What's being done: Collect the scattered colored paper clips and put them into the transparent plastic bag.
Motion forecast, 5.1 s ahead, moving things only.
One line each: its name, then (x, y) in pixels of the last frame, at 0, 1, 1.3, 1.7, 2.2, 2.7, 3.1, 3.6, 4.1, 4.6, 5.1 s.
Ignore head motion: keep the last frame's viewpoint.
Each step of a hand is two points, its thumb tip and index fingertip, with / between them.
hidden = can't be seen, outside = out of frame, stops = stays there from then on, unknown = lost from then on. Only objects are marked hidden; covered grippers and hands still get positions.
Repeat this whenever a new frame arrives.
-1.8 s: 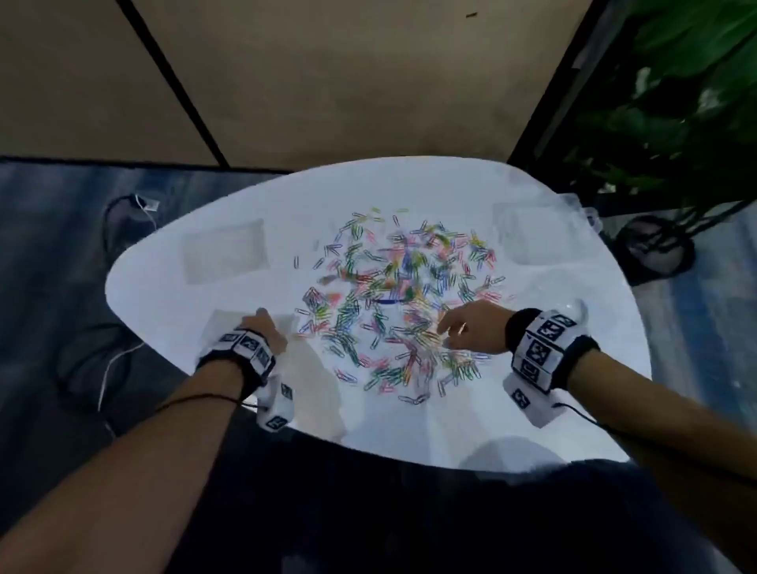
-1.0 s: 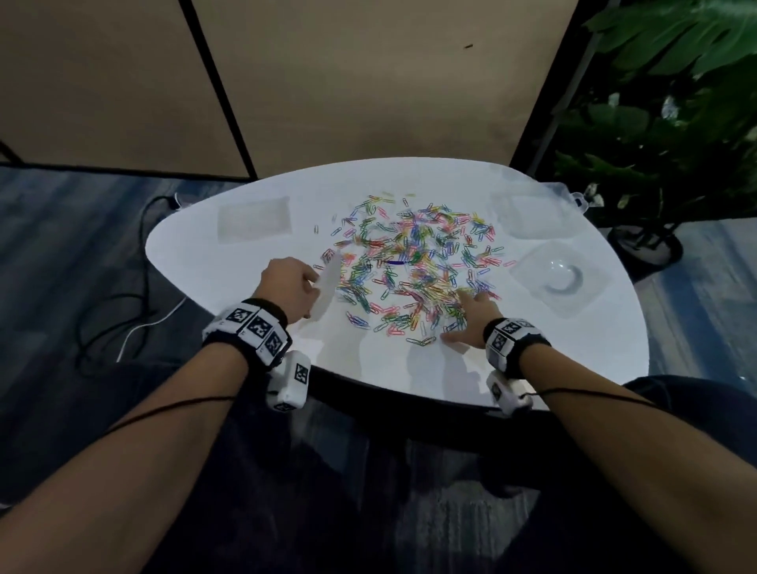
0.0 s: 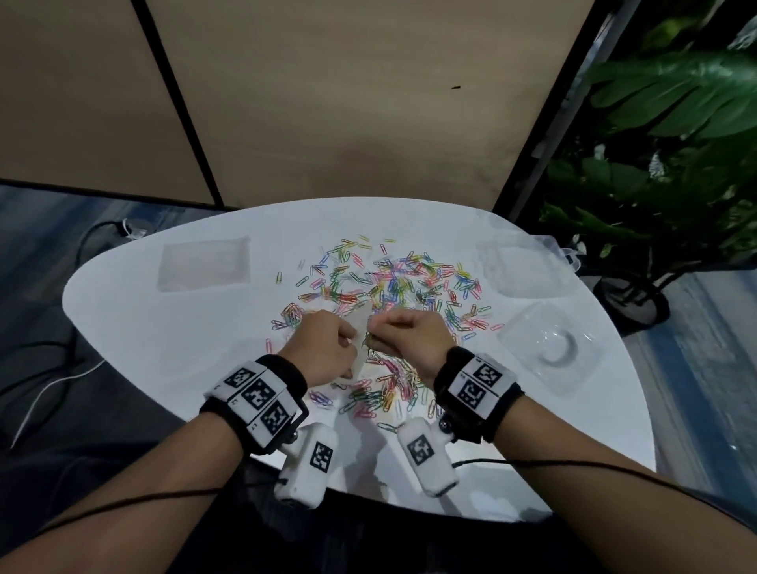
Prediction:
small transparent plastic bag: (358, 337) (340, 325) (322, 322) (327, 338) (361, 354) (367, 363) (360, 342) (351, 337) (349, 339) (353, 341) (352, 345)
small bunch of colored paper clips: hidden hidden (422, 361) (428, 361) (377, 332) (373, 340) hidden hidden hidden hidden hidden
small bunch of colored paper clips: hidden hidden hidden hidden hidden hidden hidden (434, 376) (433, 366) (367, 340) hidden
left hand: (346, 346)/(351, 333) (314, 319)/(328, 313) (307, 295)/(319, 292) (313, 317)/(325, 310) (350, 344)/(360, 335) (359, 337)/(367, 326) (344, 327)/(354, 313) (331, 335)/(345, 322) (328, 333)/(343, 322) (339, 334)/(352, 320) (336, 330)/(347, 321)
right hand: (371, 327)/(371, 327) (407, 319)/(400, 309) (418, 404)/(425, 350) (427, 359)/(438, 374) (382, 326)/(372, 328) (376, 345)/(373, 336) (384, 328)/(370, 320) (423, 416)/(436, 355) (437, 365)/(433, 369) (371, 333)/(367, 336) (377, 336)/(366, 332)

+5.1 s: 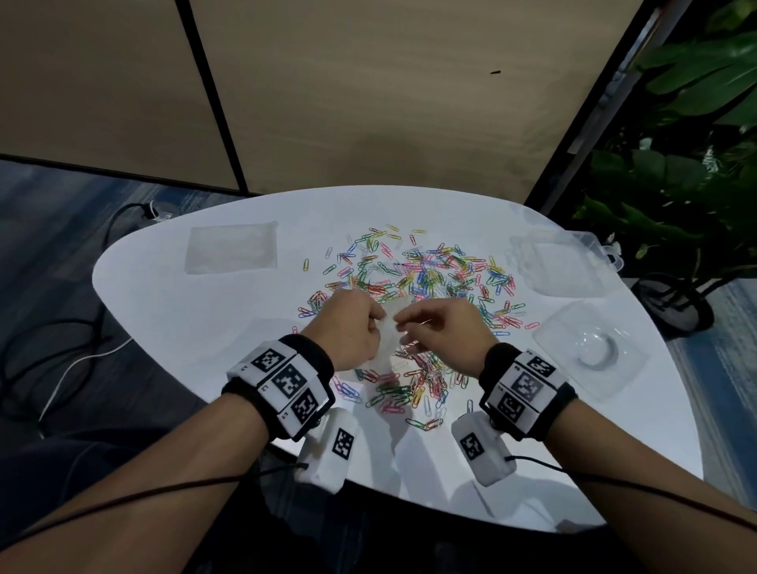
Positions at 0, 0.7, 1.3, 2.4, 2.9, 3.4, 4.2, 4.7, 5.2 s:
small transparent plastic bag: (386, 337) (380, 327) (394, 342) (389, 325) (381, 329) (373, 329) (388, 355) (383, 330) (367, 326)
left hand: (370, 320)/(380, 312) (359, 325)/(372, 319) (387, 318)/(395, 315) (366, 314)/(376, 310) (360, 321)/(371, 318) (350, 320)/(365, 314) (381, 323)/(389, 333) (365, 317)/(379, 316) (347, 316)/(358, 324)
right hand: (412, 328)/(401, 324) (451, 352)/(448, 351) (404, 317)/(399, 320) (455, 378)/(463, 339) (409, 398)/(415, 349) (433, 354)/(434, 355) (397, 334)/(391, 330) (485, 404)/(494, 363) (428, 372)/(437, 331)

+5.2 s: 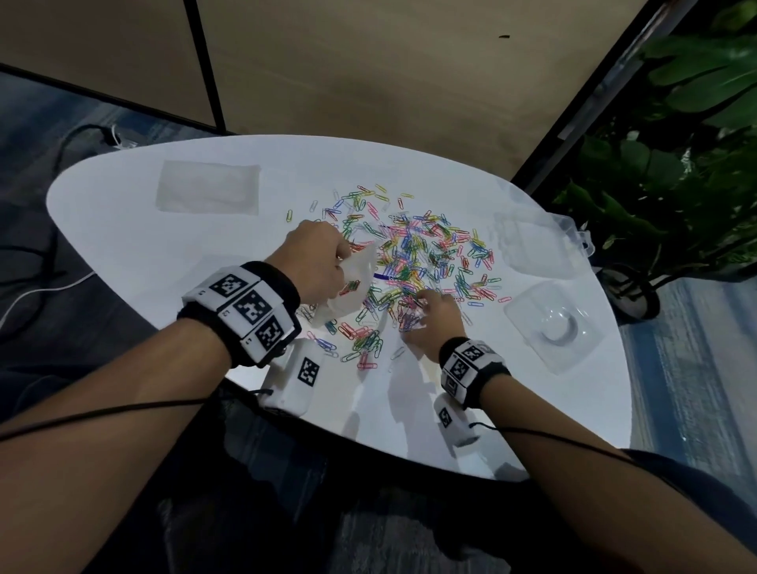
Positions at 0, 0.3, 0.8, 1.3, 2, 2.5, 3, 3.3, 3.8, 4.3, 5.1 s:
small transparent plastic bag: (354, 282) (353, 281) (362, 282) (370, 310) (357, 279) (342, 284) (351, 286) (354, 299) (323, 270) (242, 295) (282, 288)
left hand: (334, 270)/(345, 279) (332, 271)/(347, 271) (341, 270)/(346, 270) (366, 283)/(377, 296) (333, 265)/(340, 276) (320, 264)/(337, 261) (329, 266)/(343, 266) (345, 274)/(357, 276) (296, 250)/(316, 233) (222, 284)/(243, 269) (262, 278)/(276, 271)
right hand: (404, 334)/(416, 296) (410, 314)/(399, 310) (419, 267)/(417, 260) (376, 290)/(372, 286) (429, 354)/(463, 324) (413, 319)/(402, 320) (422, 272)/(423, 264) (375, 277)/(370, 266) (382, 320)/(392, 294) (360, 348)/(352, 343) (297, 267)/(300, 264)

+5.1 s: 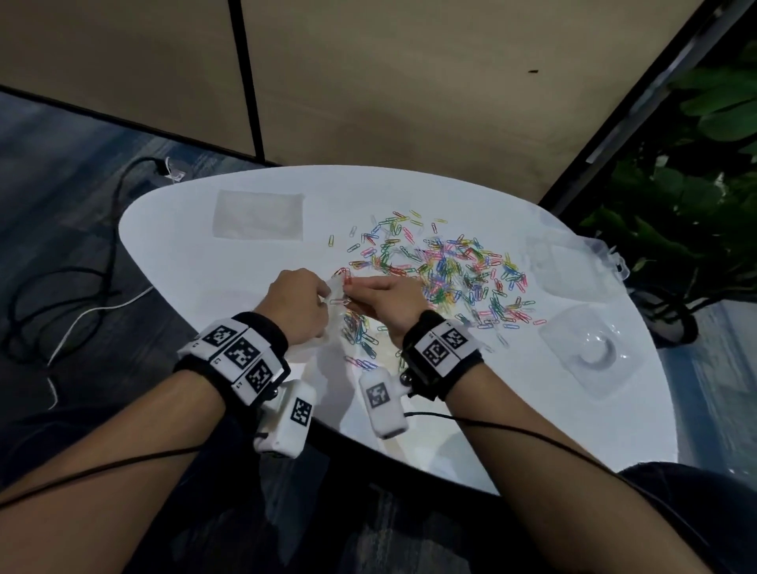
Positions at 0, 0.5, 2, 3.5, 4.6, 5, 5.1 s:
small transparent plastic bag: (332, 310) (313, 313) (301, 293) (291, 280) (309, 292) (289, 273) (287, 275)
left hand: (315, 300)/(326, 294) (304, 286)/(311, 278) (288, 278)/(300, 272) (267, 272)/(293, 275) (294, 271)/(315, 271) (269, 265)/(280, 258) (266, 265)/(275, 254)
right hand: (348, 291)/(349, 287) (336, 301)/(307, 299) (308, 266)/(308, 264) (387, 289)/(385, 284) (318, 281)/(306, 278) (349, 268)/(331, 264) (334, 298)/(321, 293)

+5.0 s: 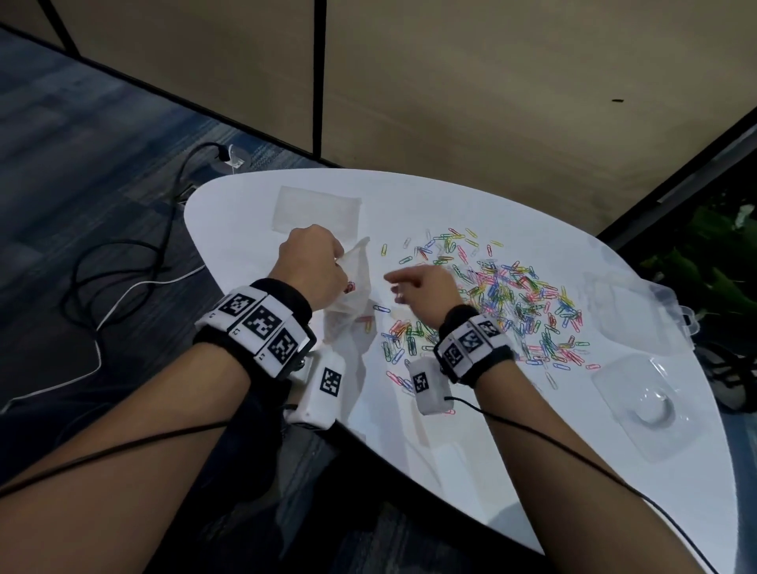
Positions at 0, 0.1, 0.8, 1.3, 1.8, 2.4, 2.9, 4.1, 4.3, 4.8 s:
small transparent plastic bag: (350, 282) (348, 283) (356, 285) (354, 303) (308, 271) (339, 277) (365, 291) (377, 302) stops
left hand: (332, 271)/(343, 264) (329, 271)/(338, 260) (335, 276)/(356, 278) (341, 277)/(357, 275) (286, 248)/(301, 241) (316, 271)/(334, 260) (342, 283)/(362, 284) (353, 291)/(371, 291) (354, 289)/(373, 296) (361, 289)/(378, 287)
right hand: (406, 283)/(388, 276) (384, 311)/(372, 302) (422, 331)/(415, 331) (367, 287)/(365, 277) (344, 336)/(334, 304) (410, 387)/(398, 365) (432, 320)/(432, 316) (451, 366)/(434, 339) (457, 353)/(448, 349) (449, 302)/(445, 294)

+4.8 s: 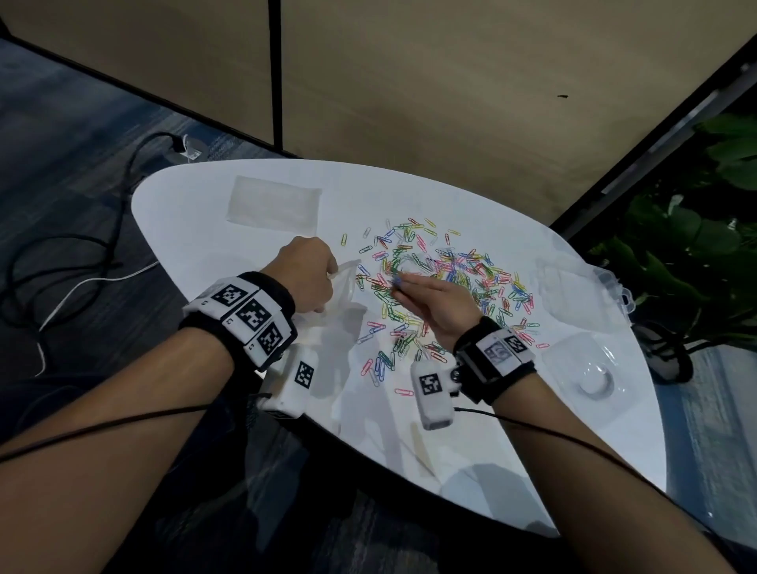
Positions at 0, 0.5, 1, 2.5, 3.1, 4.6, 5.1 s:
small transparent plastic bag: (338, 291) (337, 306) (335, 287) (341, 294) (339, 308) (341, 298) (340, 298)
left hand: (316, 276)/(333, 274) (322, 292)/(343, 294) (310, 278)/(327, 281) (315, 285)/(334, 297) (325, 289)/(341, 291) (320, 289)/(337, 290) (315, 292)/(333, 294)
right hand: (403, 286)/(399, 280) (347, 303)/(337, 299) (372, 376)/(362, 343) (407, 320)/(408, 326) (348, 293)/(344, 287) (430, 331)/(430, 324) (414, 330)/(412, 325)

